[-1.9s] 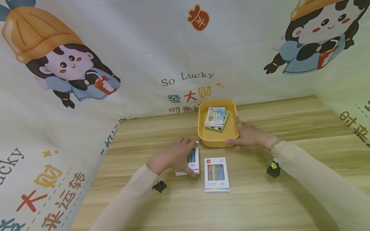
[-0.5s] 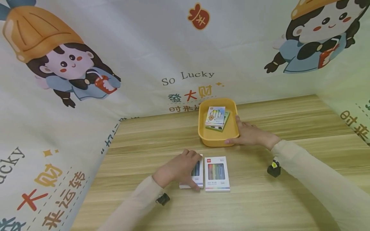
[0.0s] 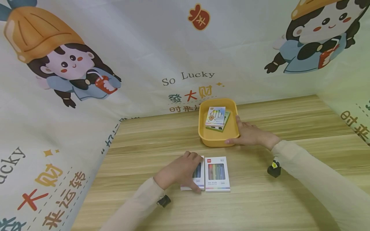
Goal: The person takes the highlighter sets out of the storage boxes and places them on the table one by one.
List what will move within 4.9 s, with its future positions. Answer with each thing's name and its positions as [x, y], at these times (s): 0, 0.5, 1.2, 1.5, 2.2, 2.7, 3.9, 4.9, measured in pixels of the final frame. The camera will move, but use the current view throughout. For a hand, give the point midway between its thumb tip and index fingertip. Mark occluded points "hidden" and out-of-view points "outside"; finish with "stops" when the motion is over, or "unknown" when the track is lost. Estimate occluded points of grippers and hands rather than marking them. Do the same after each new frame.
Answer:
left hand: [197, 171] [197, 172] [197, 172] [197, 173] [197, 171] [197, 158] [200, 142] [206, 131]

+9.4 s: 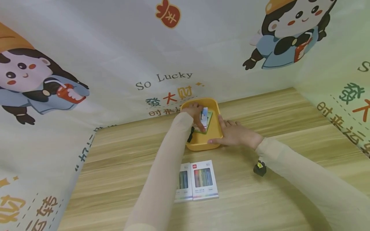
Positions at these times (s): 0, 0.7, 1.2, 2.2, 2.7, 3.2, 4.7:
light blue cartoon highlighter box: [198, 118] [198, 118] [197, 118] [195, 113] [193, 114] [189, 114] [175, 124]
left hand: [199, 118] [199, 118] [198, 119] [198, 113] [196, 112] [192, 113] [180, 121]

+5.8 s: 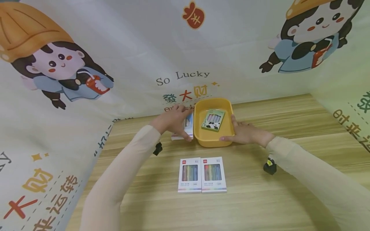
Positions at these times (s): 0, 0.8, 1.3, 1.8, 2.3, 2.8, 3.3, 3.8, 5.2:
light blue cartoon highlighter box: [183, 126] [175, 133] [171, 137] [169, 142] [167, 147] [165, 153] [165, 159] [166, 165] [167, 173]
left hand: [188, 124] [181, 129] [176, 133] [175, 138] [172, 142] [171, 148] [171, 154] [172, 159] [174, 168]

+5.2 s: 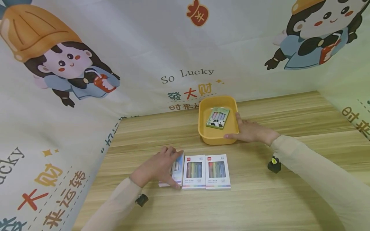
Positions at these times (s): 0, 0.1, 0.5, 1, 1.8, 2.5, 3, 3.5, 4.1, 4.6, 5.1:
left hand: [178, 165] [178, 166] [178, 167] [178, 168] [179, 168] [179, 169] [178, 160] [180, 154] [189, 138] [198, 129] [205, 124]

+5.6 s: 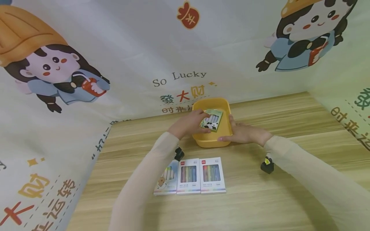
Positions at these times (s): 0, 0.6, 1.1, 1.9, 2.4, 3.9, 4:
left hand: [204, 123] [208, 121] [210, 116] [212, 115] [214, 118] stops

